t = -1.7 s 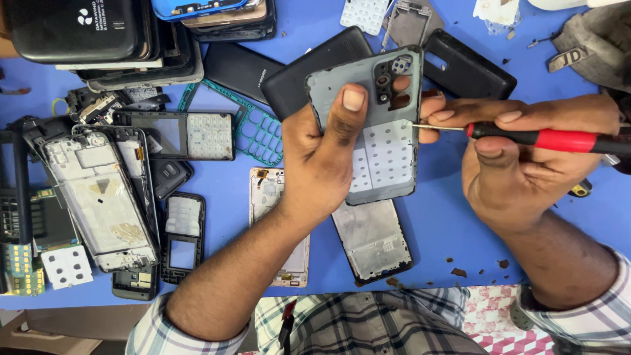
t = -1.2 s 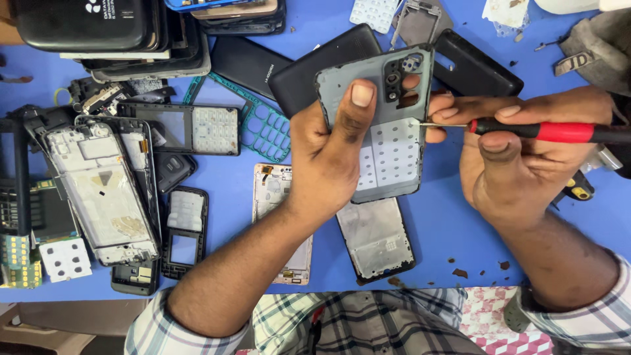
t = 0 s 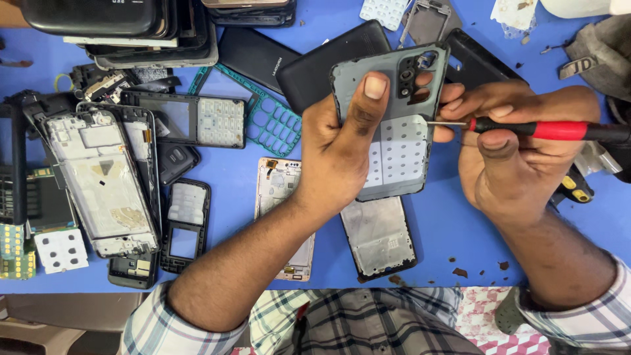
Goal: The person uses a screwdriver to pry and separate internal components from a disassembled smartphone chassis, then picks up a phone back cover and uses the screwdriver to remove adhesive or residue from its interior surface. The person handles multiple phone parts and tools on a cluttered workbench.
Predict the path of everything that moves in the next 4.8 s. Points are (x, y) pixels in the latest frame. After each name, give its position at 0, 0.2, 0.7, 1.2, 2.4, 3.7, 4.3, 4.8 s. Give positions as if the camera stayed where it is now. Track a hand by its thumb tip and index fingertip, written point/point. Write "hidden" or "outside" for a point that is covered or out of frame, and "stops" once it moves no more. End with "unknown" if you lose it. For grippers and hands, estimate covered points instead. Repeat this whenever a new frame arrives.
red and black screwdriver: (538, 130) (537, 128) (530, 128) (525, 133) (519, 125) (503, 123) (503, 119) (500, 119)
left hand: (374, 85)/(405, 94) (373, 86)/(404, 100) (372, 89)/(400, 109) (370, 84)/(402, 100) (372, 85)/(420, 93) (379, 87)/(427, 94) (382, 86)/(407, 111) (382, 85)/(403, 121)
right hand: (495, 141)/(517, 110) (493, 140)/(513, 114) (486, 142)/(505, 117) (477, 147)/(498, 120) (475, 140)/(495, 114) (462, 140)/(478, 114) stops

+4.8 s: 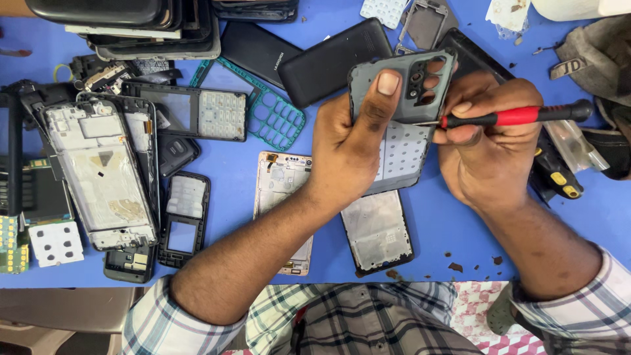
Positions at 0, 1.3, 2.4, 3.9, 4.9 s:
gray translucent phone back cover: (395, 120) (390, 109) (399, 119) (407, 136) (413, 156)
red and black screwdriver: (498, 118) (490, 100) (489, 100) (486, 114) (479, 142)
perforated gray-white sticker sheet: (404, 151) (402, 143) (407, 159) (403, 172) (406, 194)
left hand: (385, 84)/(403, 121) (389, 85)/(414, 79) (394, 84)/(425, 89) (410, 94)/(434, 111) (433, 116)/(443, 131)
right hand: (460, 136)/(472, 114) (540, 87)/(537, 69) (541, 78)/(525, 67) (525, 80)/(514, 74) (500, 110)/(493, 103)

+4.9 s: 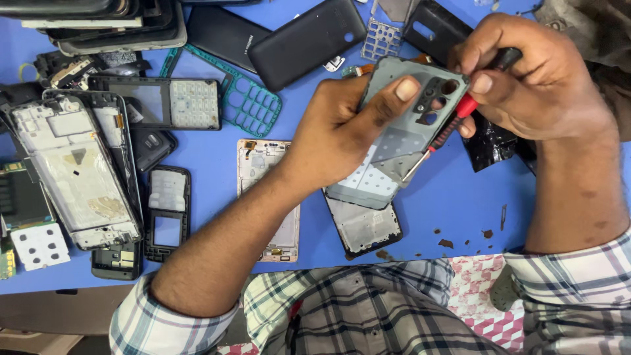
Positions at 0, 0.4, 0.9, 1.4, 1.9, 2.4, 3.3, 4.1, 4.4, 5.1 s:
gray translucent phone back cover: (392, 132) (382, 112) (366, 97) (363, 101) (366, 102) (362, 93) (342, 84) (336, 81) (337, 80) (335, 89)
red and black screwdriver: (460, 113) (465, 99) (462, 98) (453, 116) (454, 129) (454, 135) (453, 128) (464, 128) (469, 131) (481, 105)
perforated gray-white sticker sheet: (390, 173) (383, 158) (379, 140) (376, 146) (376, 156) (380, 159) (377, 147) (384, 147) (388, 152) (388, 232)
left hand: (408, 87)/(423, 105) (394, 67)/(405, 90) (371, 42)/(385, 60) (366, 42)/(385, 54) (367, 36)/(372, 58) (351, 27)/(366, 49) (319, 18)/(334, 43) (313, 16)/(325, 47) (310, 19)/(323, 45) (336, 22)/(310, 1)
right hand: (479, 78)/(473, 71) (497, 73)/(482, 70) (496, 83)/(488, 77) (488, 109)/(477, 105) (491, 124)/(478, 121) (494, 126)/(476, 125) (479, 120)/(474, 120) (494, 122)/(487, 120) (495, 121)/(492, 120) (516, 83)/(508, 81)

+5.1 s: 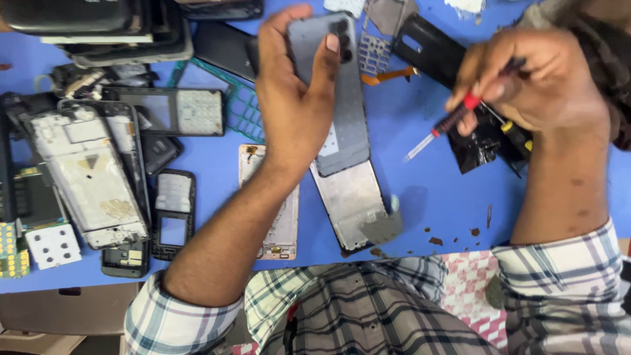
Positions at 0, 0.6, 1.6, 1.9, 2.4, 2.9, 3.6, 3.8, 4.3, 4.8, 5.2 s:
gray translucent phone back cover: (331, 95) (334, 107) (312, 87) stops
red and black screwdriver: (464, 107) (445, 51) (479, 73) (494, 82) (437, 109) (405, 101) (425, 67) (398, 78) (405, 104) (382, 83) (403, 100)
perforated gray-white sticker sheet: (382, 225) (382, 225) (406, 240) (333, 230) (311, 230) (321, 226) (339, 220) (353, 220) (343, 208) (341, 206) (337, 195)
left hand: (330, 35)/(307, 17) (354, 62)/(326, 32) (408, 257)/(400, 247) (337, 249)/(331, 229) (308, 251)/(306, 204) (337, 244)/(359, 206) (337, 232)/(335, 212) (347, 241)/(357, 244) (345, 242)/(348, 235) (350, 245)/(349, 234) (341, 238)/(344, 221)
right hand: (494, 87)/(488, 86) (510, 43)/(495, 64) unknown

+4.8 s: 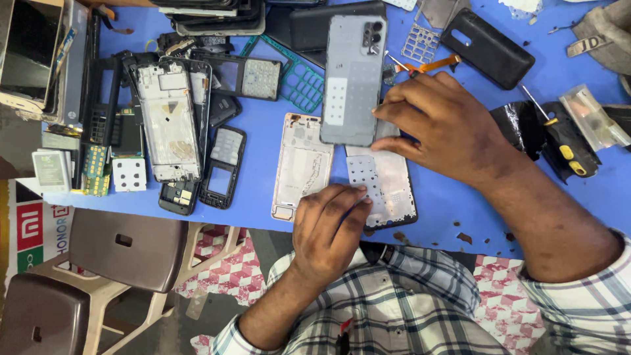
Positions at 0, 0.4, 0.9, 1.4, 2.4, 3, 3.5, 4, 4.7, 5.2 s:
red and black screwdriver: (412, 75) (431, 92) stops
perforated gray-white sticker sheet: (364, 180) (361, 172) (361, 166) (354, 166) (353, 168) (355, 170) (356, 169) (362, 174) (355, 174) (350, 186)
left hand: (367, 217)/(366, 202) (360, 209)/(364, 191) (360, 204)/(364, 187) (359, 200)/(361, 184) (354, 207)/(354, 190) (354, 219)/(355, 192) (351, 232)/(355, 196) (350, 232)/(360, 198) (352, 233)/(358, 199) (332, 209)/(336, 180)
right hand: (378, 153)/(380, 114) (373, 132)/(375, 102) (379, 154)/(376, 141) (388, 166)/(359, 151) (381, 160)/(355, 150) (382, 157)/(355, 146) (387, 150)/(359, 149) (384, 164)/(358, 163) (381, 146)/(352, 142) (384, 174)/(360, 154)

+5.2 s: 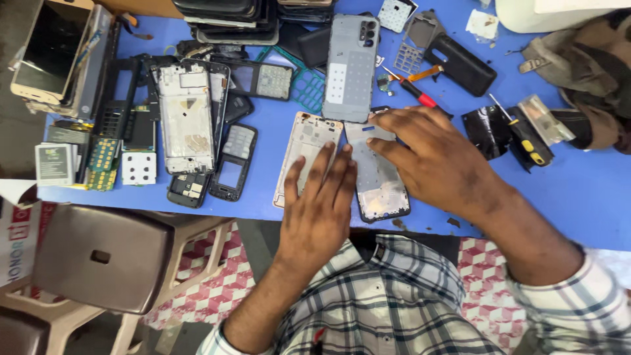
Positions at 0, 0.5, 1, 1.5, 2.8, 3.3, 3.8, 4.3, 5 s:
left hand: (344, 192)/(349, 165) (361, 182)/(356, 147) (353, 180)/(354, 145) (351, 175)/(363, 136) (351, 181)/(373, 148) (356, 177)/(369, 145) (350, 175)/(367, 144) stops
right hand: (392, 160)/(373, 141) (367, 202)/(369, 150) (372, 227)/(371, 181) (366, 232)/(367, 183) (372, 210)/(393, 160) (354, 227)/(377, 165) (359, 238)/(381, 185) (359, 244)/(375, 187) (357, 245)/(369, 187)

